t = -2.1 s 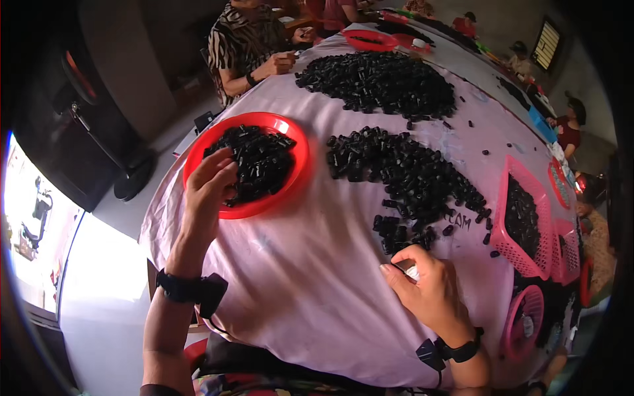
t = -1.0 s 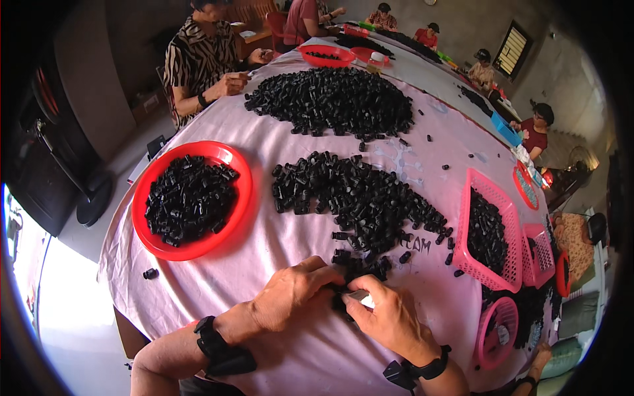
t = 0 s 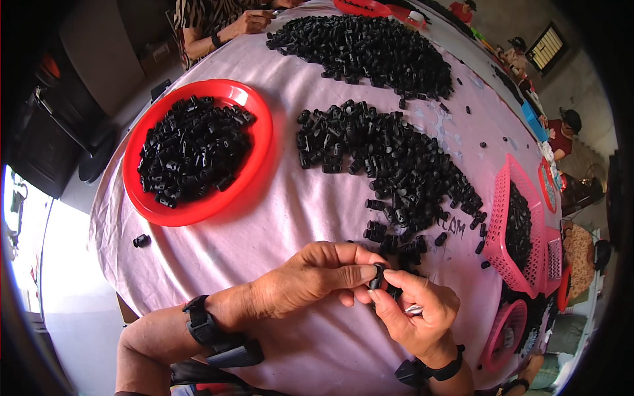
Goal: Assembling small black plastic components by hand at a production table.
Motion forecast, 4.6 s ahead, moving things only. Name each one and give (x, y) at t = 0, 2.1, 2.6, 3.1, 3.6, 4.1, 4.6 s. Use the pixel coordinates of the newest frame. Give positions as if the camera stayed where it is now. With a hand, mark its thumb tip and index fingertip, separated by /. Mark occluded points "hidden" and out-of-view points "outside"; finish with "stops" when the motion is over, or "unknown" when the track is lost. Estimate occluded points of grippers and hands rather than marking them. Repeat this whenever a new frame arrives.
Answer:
small white-handled trimming knife: (413, 310) (419, 294) (418, 299) (417, 303) (422, 307) (412, 328) (393, 340)
small black plastic cord lock: (377, 276) hidden (377, 296) (382, 292) (382, 291) (371, 295) (368, 291)
right hand: (378, 293)/(391, 274) (388, 286)/(373, 283) (385, 295)/(376, 285) (380, 298)/(381, 276) (385, 298)/(385, 279) (373, 305)/(382, 294) (377, 307)/(375, 298)

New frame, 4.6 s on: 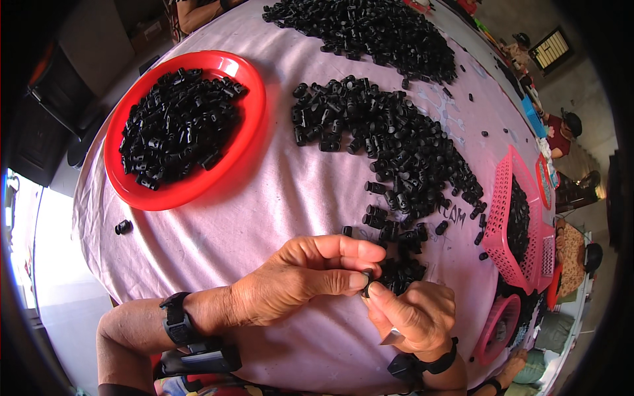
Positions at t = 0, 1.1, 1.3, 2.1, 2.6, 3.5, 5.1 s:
small white-handled trimming knife: (393, 337) (415, 319) (421, 314) (423, 303) (427, 301) (396, 299) (393, 300)
small black plastic cord lock: (368, 283) (376, 286) (378, 286) (382, 290) (372, 291) (374, 297) (373, 296)
left hand: (359, 282)/(378, 255) (362, 294)/(380, 273) (362, 292)/(379, 272) (359, 292)/(377, 282) (360, 288)/(376, 282) (366, 293)/(384, 284) (369, 294)/(382, 287)
right hand: (376, 300)/(375, 291) (382, 296)/(386, 283) (384, 295)/(388, 281) (386, 292)/(382, 269) (375, 301)/(393, 277) (349, 314)/(389, 296) (345, 315)/(398, 302)

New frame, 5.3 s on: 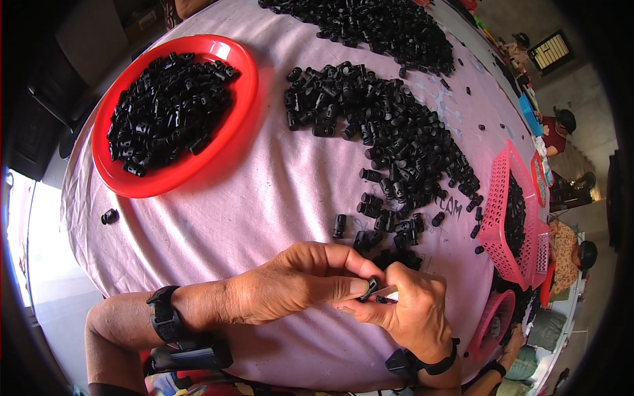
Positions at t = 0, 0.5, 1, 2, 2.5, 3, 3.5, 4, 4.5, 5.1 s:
small white-handled trimming knife: (388, 293) (390, 293) (390, 293) (384, 297) (396, 293) (398, 284) (413, 300) (419, 295) (405, 271) (391, 268)
left hand: (363, 287)/(377, 280) (364, 287)/(379, 279) (363, 287)/(378, 280) (363, 288)/(377, 283) (356, 283)/(377, 274) (354, 279)/(378, 270) (357, 282)/(376, 275) (366, 284)/(380, 279) (169, 115)/(179, 97) (342, 259)/(360, 242)
right hand: (339, 311)/(393, 294) (342, 306)/(390, 293) (339, 312)/(392, 293) (339, 310)/(388, 299) (342, 314)/(394, 292) (342, 314)/(394, 279) (372, 289)/(385, 270) (386, 277)/(389, 272) (386, 277)/(400, 264) (379, 272)/(385, 251)

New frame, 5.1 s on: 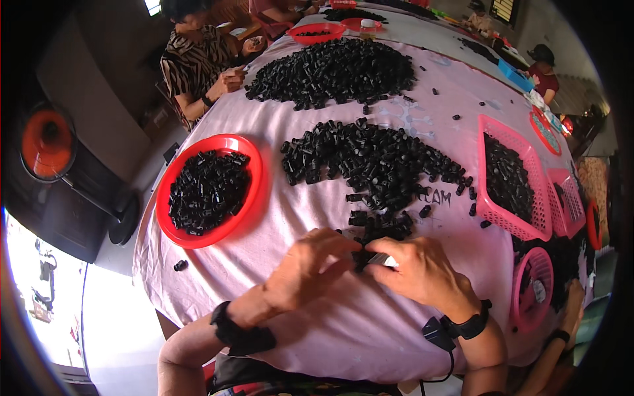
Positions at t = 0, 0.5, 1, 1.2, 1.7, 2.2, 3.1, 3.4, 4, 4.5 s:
small white-handled trimming knife: (386, 260) (385, 256) (403, 254) (404, 259) (406, 262) (399, 276) (389, 273) stops
small black plastic cord lock: hidden (356, 258) (365, 251) (366, 252) (368, 258) (362, 262) (366, 271) stops
left hand: (345, 262)/(354, 246) (340, 269)/(345, 245) (354, 262)/(357, 246) (355, 263)/(358, 246) (352, 261)/(363, 253) (350, 259)/(364, 248) (358, 271)/(375, 260) stops
right hand: (377, 266)/(378, 249) (374, 262)/(371, 247) (375, 255)/(372, 241) (375, 257)/(372, 241) (377, 265)/(370, 245) (366, 275)/(366, 256) (353, 292)/(381, 272) (353, 292)/(383, 272) (353, 292)/(388, 274) (353, 293)/(391, 279)

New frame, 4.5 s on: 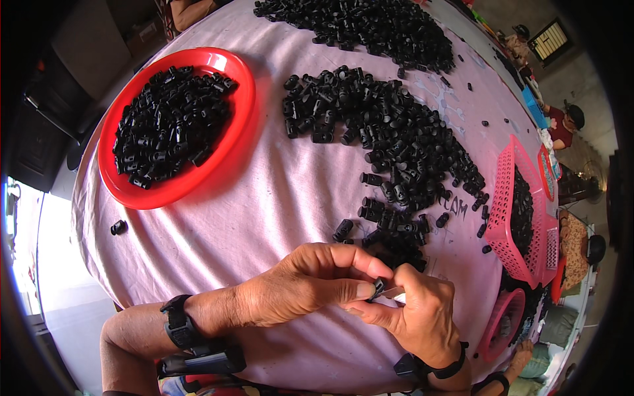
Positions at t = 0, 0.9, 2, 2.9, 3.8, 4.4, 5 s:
small white-handled trimming knife: (395, 294) (411, 309) (423, 312) (395, 335) (400, 297) (396, 298) (393, 299)
left hand: (367, 290)/(387, 276) (368, 272)/(380, 265) (362, 284)/(383, 266) (365, 274)/(383, 263) (367, 291)/(389, 278) stops
right hand: (350, 307)/(395, 296) (364, 293)/(389, 280) (375, 301)/(387, 270) (370, 298)/(381, 274) (352, 310)/(388, 294) (347, 315)/(392, 294) (348, 316)/(389, 294)

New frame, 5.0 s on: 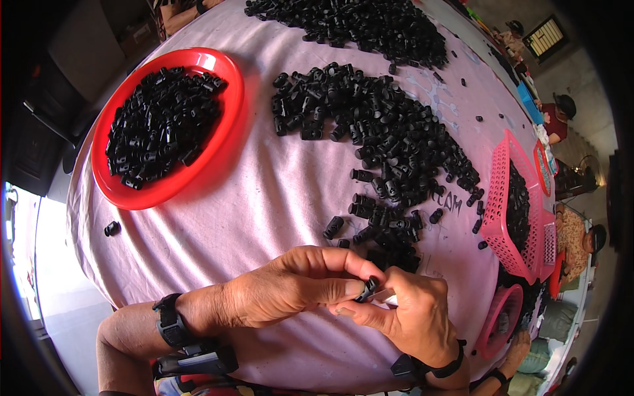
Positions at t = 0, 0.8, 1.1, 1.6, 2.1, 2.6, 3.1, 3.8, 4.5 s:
small white-handled trimming knife: (386, 297) (392, 328) (375, 347) (402, 315) (399, 315) (397, 321) (416, 304) (389, 296) (411, 303)
left hand: (356, 291)/(377, 277) (355, 274)/(374, 270) (353, 273)/(371, 268) (356, 270)/(376, 266) (356, 290)/(375, 271) (359, 289)/(378, 272) (354, 280)/(375, 268) (356, 290)/(380, 276) (356, 283)/(375, 271)
right hand: (340, 315)/(382, 292) (356, 298)/(377, 273) (355, 309)/(365, 292) (355, 296)/(378, 258) (361, 295)/(379, 262) (359, 296)/(377, 263) (355, 303)/(392, 280) (341, 310)/(385, 294) (351, 305)/(388, 276)

